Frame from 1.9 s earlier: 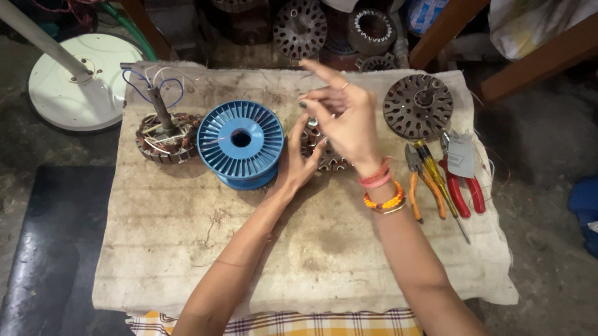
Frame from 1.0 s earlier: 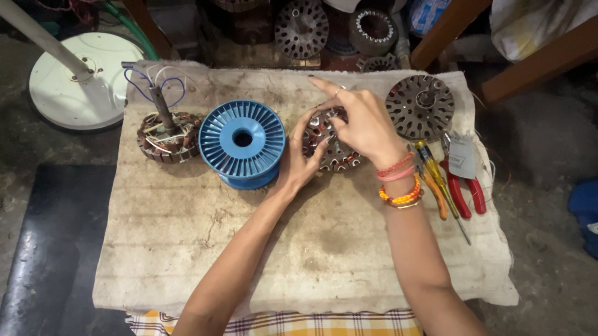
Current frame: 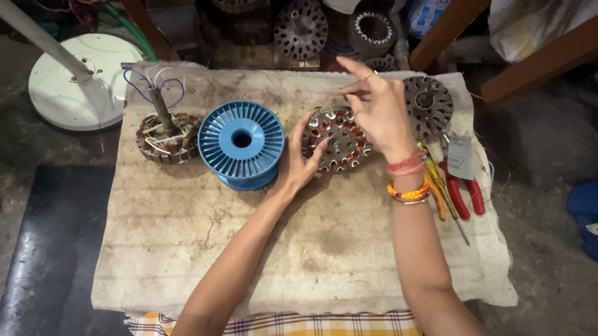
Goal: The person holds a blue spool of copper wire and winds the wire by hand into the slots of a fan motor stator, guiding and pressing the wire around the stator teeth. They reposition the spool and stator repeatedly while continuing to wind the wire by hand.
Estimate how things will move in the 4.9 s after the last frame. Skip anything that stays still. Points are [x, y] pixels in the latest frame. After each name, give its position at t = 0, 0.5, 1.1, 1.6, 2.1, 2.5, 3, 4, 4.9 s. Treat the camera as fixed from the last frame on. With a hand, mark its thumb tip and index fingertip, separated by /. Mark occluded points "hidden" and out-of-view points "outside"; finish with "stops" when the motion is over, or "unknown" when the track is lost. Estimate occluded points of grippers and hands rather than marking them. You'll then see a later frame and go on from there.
right hand: [351, 98]/[340, 59] [339, 88]/[334, 50] [304, 113]/[286, 76] [335, 116]/[315, 74] [348, 96]/[341, 57] [345, 81]/[346, 44] [341, 80]/[347, 41] [330, 121]/[315, 58] [343, 87]/[339, 44]

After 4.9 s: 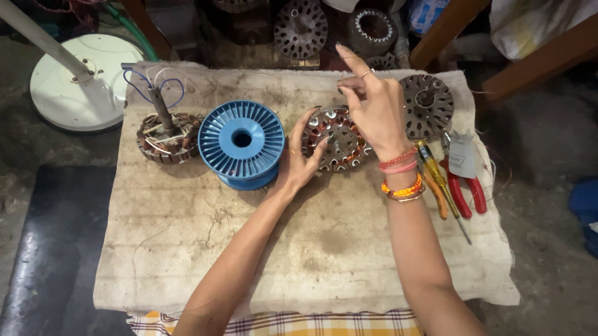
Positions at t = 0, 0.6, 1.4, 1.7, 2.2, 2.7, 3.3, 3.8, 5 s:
left hand: [328, 140]/[313, 109] [326, 141]/[311, 110] [327, 140]/[311, 109] [328, 140]/[313, 108] [329, 140]/[314, 109] [328, 140]/[314, 109] [328, 140]/[314, 109] [327, 140]/[314, 110] [311, 149]/[307, 110]
right hand: [344, 86]/[339, 43] [314, 92]/[314, 55] [330, 117]/[315, 59] [338, 113]/[324, 66] [358, 95]/[346, 49] [358, 87]/[351, 42] [346, 74]/[362, 32] [439, 53]/[470, 29] [275, 189]/[270, 170]

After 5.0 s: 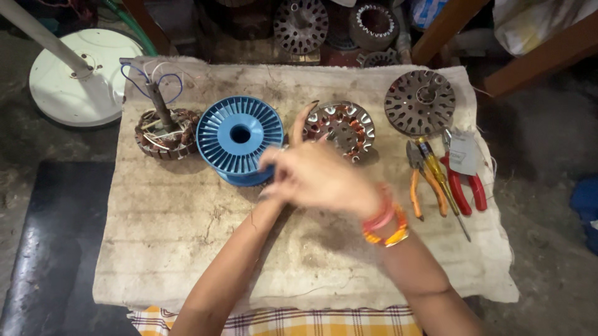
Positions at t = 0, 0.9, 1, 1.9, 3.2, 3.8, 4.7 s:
blue spool of copper wire: [240, 140] [240, 140] [240, 140] [240, 140] [247, 143] [249, 144] [279, 139]
left hand: [311, 145]/[307, 106] [323, 143]/[307, 108] [320, 141]/[309, 104] [335, 140]/[316, 106] [282, 162]/[280, 121] [274, 155]/[207, 136] [274, 145]/[276, 119]
right hand: [275, 186]/[270, 166] [319, 98]/[314, 76] [372, 71]/[372, 47] [421, 91]/[412, 81] [396, 96]/[375, 70] [345, 98]/[333, 74] [314, 110]/[302, 68]

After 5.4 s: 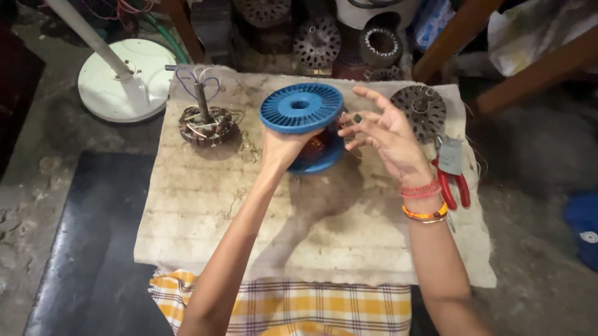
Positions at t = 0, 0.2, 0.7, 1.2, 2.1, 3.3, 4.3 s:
blue spool of copper wire: [305, 129] [307, 127] [231, 92] [277, 105] [283, 99] [293, 147] [277, 99]
left hand: [319, 128]/[306, 113] [313, 120]/[308, 109] [198, 81]/[237, 72] [244, 95]/[290, 91] [272, 101]/[282, 89] [300, 146]/[292, 124] [256, 104]/[283, 94]
right hand: [358, 118]/[354, 92] [381, 112]/[381, 83] [471, 128]/[483, 102] [300, 158]/[292, 119] [317, 149]/[349, 115] [345, 146]/[355, 81] [313, 159]/[321, 136]

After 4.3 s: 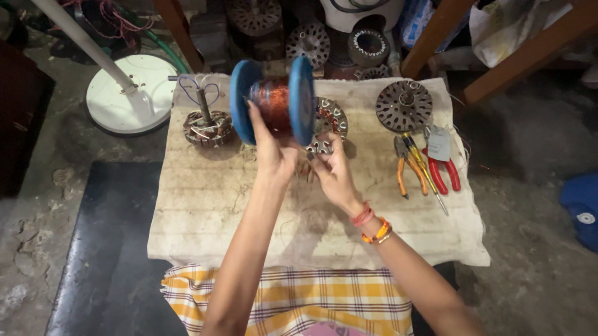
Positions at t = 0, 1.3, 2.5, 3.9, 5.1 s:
blue spool of copper wire: [274, 103] [275, 138] [261, 108] [258, 119] [281, 136]
left hand: [254, 109]/[280, 98] [260, 119]/[272, 119] [257, 114]/[243, 102] [265, 127]/[254, 118] [266, 118]/[280, 119]
right hand: [312, 159]/[319, 136] [361, 116]/[360, 83] [333, 124]/[347, 101] [433, 151]/[436, 139] [354, 143]/[359, 121]

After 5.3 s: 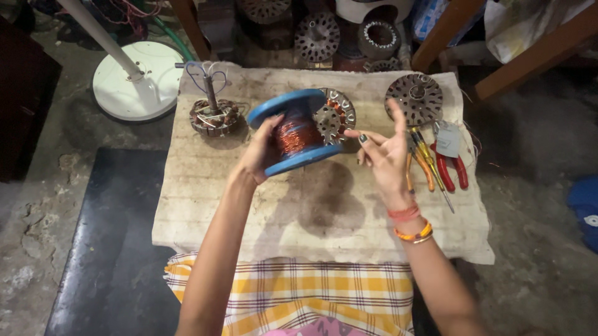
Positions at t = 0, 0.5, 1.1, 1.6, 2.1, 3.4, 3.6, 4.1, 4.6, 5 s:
blue spool of copper wire: [294, 133] [298, 161] [287, 154] [271, 119] [260, 117] [293, 140] [289, 111] [289, 107] [306, 143] [299, 128]
left hand: [279, 115]/[296, 118] [290, 139]/[298, 134] [274, 127]/[290, 131] [244, 109]/[285, 105] [225, 102]/[271, 101] [286, 131]/[288, 123] [290, 123]/[281, 109] [256, 108]/[306, 104] [303, 138]/[296, 125] [296, 138]/[293, 122]
right hand: [364, 138]/[389, 103] [360, 133]/[370, 95] [380, 139]/[370, 88] [354, 144]/[374, 115] [366, 141]/[378, 104] [368, 130]/[372, 73] [351, 155]/[359, 102] [330, 153]/[339, 135] [360, 130]/[369, 110] [357, 142]/[364, 127]

